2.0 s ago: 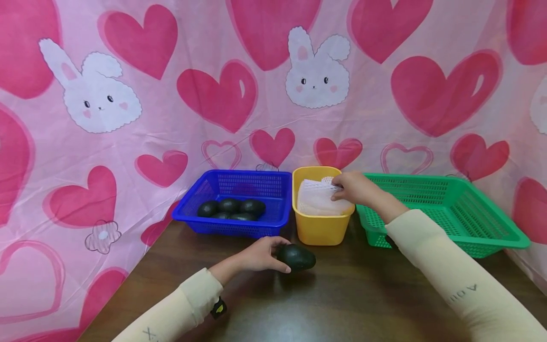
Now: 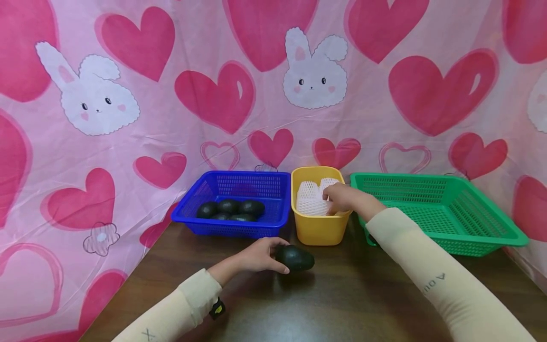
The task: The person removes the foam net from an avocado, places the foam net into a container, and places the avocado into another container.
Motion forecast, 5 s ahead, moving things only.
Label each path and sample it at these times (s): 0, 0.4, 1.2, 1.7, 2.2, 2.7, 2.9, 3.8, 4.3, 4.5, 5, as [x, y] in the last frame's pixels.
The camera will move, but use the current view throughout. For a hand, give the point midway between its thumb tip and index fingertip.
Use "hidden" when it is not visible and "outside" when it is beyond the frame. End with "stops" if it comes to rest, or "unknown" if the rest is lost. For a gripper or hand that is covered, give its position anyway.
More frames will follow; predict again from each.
dark green avocado: [293, 257] [293, 256] [286, 249] [271, 223] [257, 203] [258, 197] [259, 196] [268, 207] [270, 212] stops
left hand: [290, 261] [289, 260] [282, 251] [266, 225] [252, 207] [254, 200] [256, 200] [267, 210] [269, 217] stops
right hand: [326, 210] [325, 208] [326, 201] [321, 198] [301, 213] [283, 232] [281, 235] [279, 228] stops

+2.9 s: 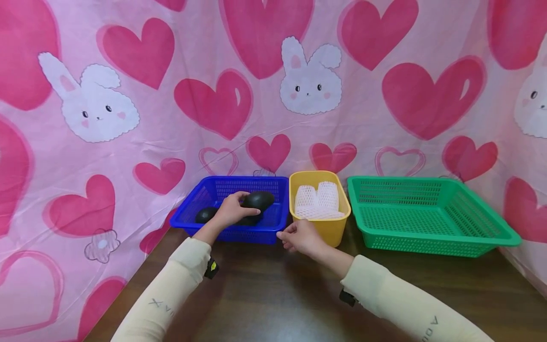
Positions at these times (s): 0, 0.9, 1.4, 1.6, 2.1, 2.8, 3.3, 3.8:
dark green avocado: [257, 200] [267, 211] [268, 216] stops
left hand: [254, 204] [265, 215] [268, 221] stops

